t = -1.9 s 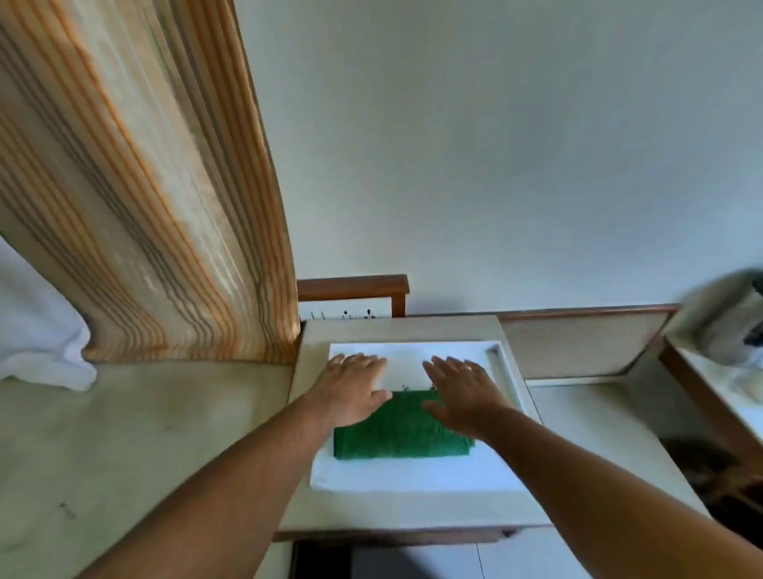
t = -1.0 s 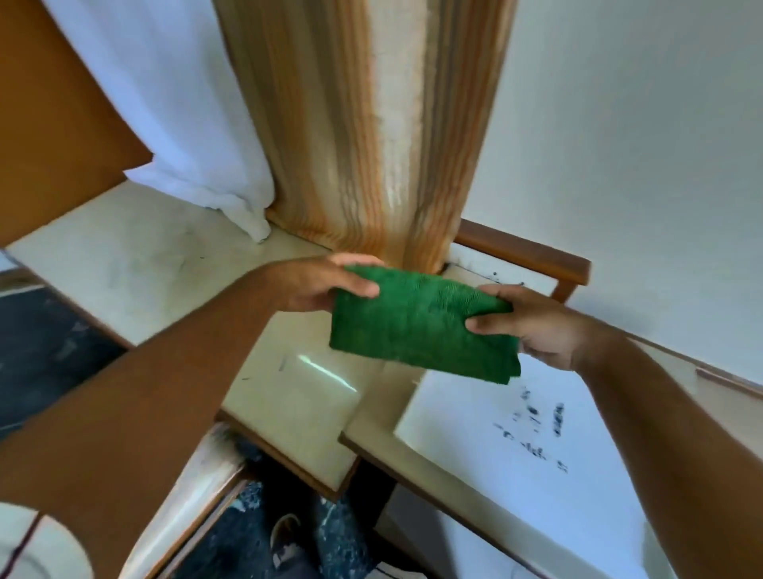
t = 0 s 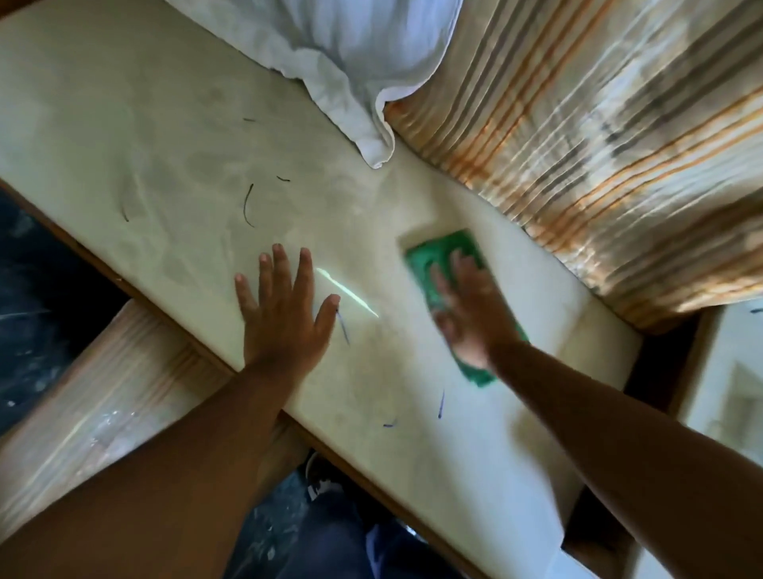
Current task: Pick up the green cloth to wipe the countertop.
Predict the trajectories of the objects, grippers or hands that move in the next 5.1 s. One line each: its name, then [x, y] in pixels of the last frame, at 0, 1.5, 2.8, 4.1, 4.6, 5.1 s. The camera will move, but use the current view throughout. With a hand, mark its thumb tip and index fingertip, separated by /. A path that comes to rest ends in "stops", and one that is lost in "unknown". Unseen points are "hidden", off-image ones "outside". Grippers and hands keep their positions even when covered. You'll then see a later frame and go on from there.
folded green cloth: [465, 304] [484, 343] [393, 484] [397, 324] [309, 320] [456, 322]
left hand: [330, 298]/[300, 253] [324, 293]/[298, 256] [328, 298]/[300, 261] [230, 222]/[209, 181] stops
right hand: [435, 309]/[437, 269] [457, 325]/[450, 297] [370, 474]/[375, 423] [383, 309]/[389, 277] [286, 319]/[264, 278] [422, 307]/[436, 279]

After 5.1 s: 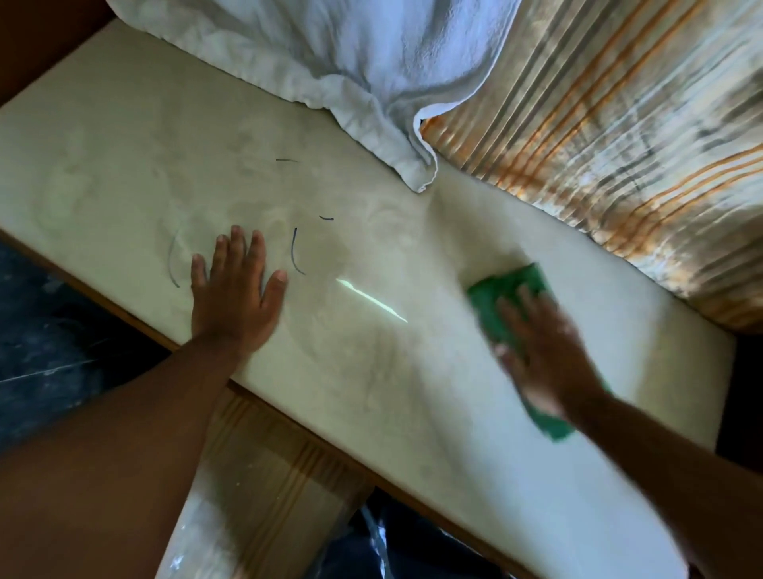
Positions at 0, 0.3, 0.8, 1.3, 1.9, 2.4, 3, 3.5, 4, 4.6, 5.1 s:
folded green cloth: [534, 350] [409, 340] [448, 282] [353, 250] [317, 212] [348, 211] [289, 190] [297, 198] [282, 198] [213, 246] [294, 179]
left hand: [279, 272]/[253, 236] [276, 271]/[253, 235] [277, 273]/[255, 238] [198, 233]/[164, 200] [135, 207]/[97, 184] [133, 205]/[97, 183] [130, 204]/[99, 185] [129, 203]/[99, 184] [127, 203]/[99, 184] [102, 196]/[96, 180] [113, 198]/[98, 181]
right hand: [496, 339]/[501, 303] [372, 341]/[370, 298] [409, 272]/[417, 234] [326, 246]/[316, 215] [288, 195]/[284, 166] [325, 192]/[333, 156] [258, 175]/[261, 144] [277, 181]/[271, 155] [267, 182]/[253, 161] [194, 244]/[168, 230] [266, 158]/[267, 134]

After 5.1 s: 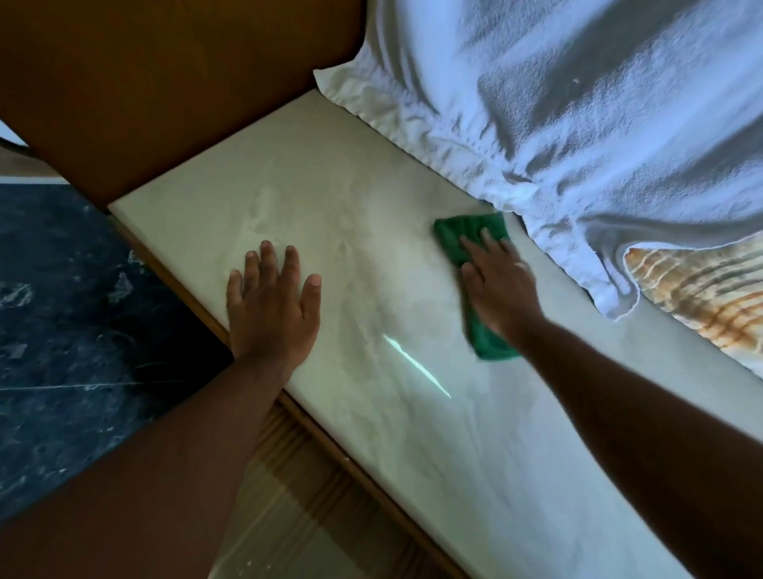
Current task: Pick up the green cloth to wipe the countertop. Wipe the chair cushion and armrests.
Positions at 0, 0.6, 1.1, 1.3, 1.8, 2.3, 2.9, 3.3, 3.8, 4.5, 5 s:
folded green cloth: [485, 284] [649, 514] outside outside outside [266, 550] [265, 495] outside outside [355, 571] outside
left hand: [312, 277]/[286, 249] [379, 329]/[343, 290] outside/[567, 509] outside outside outside/[176, 534] outside/[170, 535] [165, 574]/[166, 532] [168, 572]/[170, 529] outside/[235, 543] outside/[234, 543]
right hand: [464, 259]/[462, 232] [608, 500]/[593, 449] outside outside outside outside/[234, 544] [253, 511]/[244, 476] outside outside outside/[328, 558] outside

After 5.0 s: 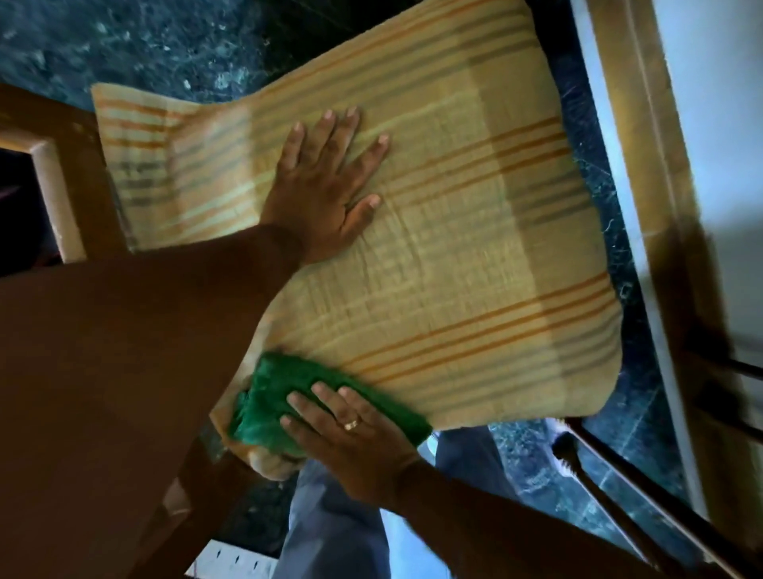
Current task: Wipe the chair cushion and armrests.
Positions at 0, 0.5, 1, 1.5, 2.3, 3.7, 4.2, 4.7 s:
folded green cloth: [328, 418] [508, 208] [467, 62] [409, 298] [378, 404] hidden hidden hidden
left hand: [373, 193]/[376, 135] [297, 186]/[274, 129] [274, 187]/[263, 130] [273, 188]/[265, 134] [356, 362]/[327, 329] unknown
right hand: [331, 450]/[300, 410] [463, 214]/[480, 163] [443, 81]/[442, 31] [407, 320]/[373, 302] [413, 408]/[424, 341] unknown

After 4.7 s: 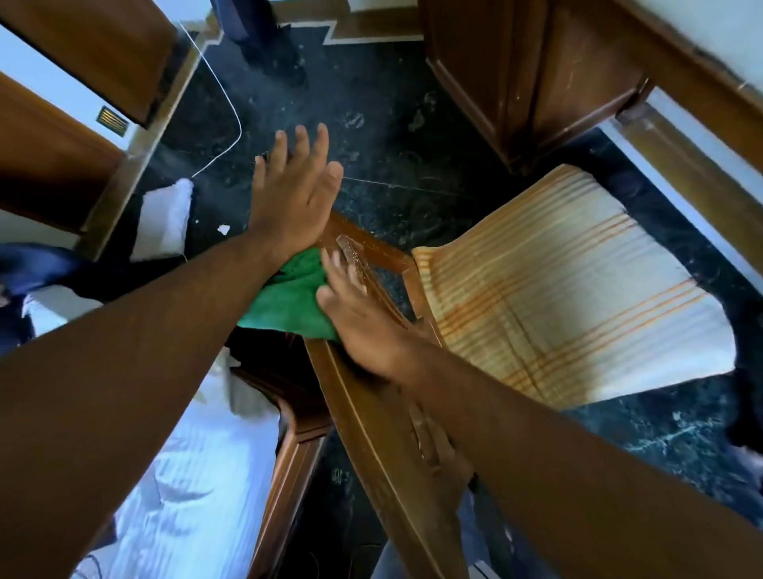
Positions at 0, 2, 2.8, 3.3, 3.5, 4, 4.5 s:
folded green cloth: [304, 301] [322, 220] [374, 288] [397, 245] [398, 257] [430, 287] [317, 353]
left hand: [333, 168]/[318, 132] [270, 131]/[273, 116] [300, 136]/[284, 103] [305, 139]/[288, 103] [303, 141]/[289, 106] [305, 140]/[290, 107] [298, 145]/[290, 106]
right hand: [319, 285]/[326, 247] [314, 211]/[317, 184] [369, 269]/[363, 271] [347, 260]/[335, 248] [358, 273]/[345, 259] [398, 232]/[384, 227] [298, 384]/[301, 321]

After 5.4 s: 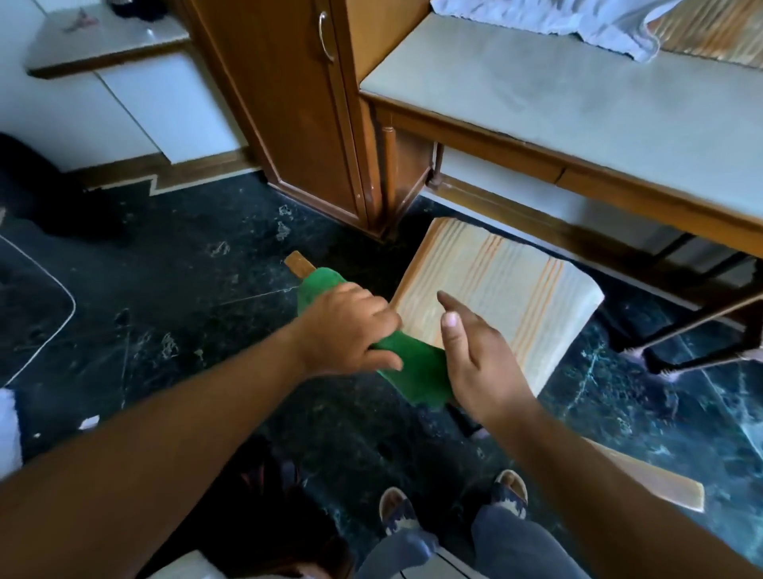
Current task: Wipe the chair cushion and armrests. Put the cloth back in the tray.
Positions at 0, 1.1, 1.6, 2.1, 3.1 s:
folded green cloth: [379, 340] [384, 341] [412, 343] outside outside
left hand: [407, 354]/[379, 327] [413, 327]/[380, 338] [434, 347]/[430, 327] [705, 196]/[708, 186] outside
right hand: [449, 313]/[438, 290] [494, 291]/[474, 289] [454, 365]/[455, 363] outside outside

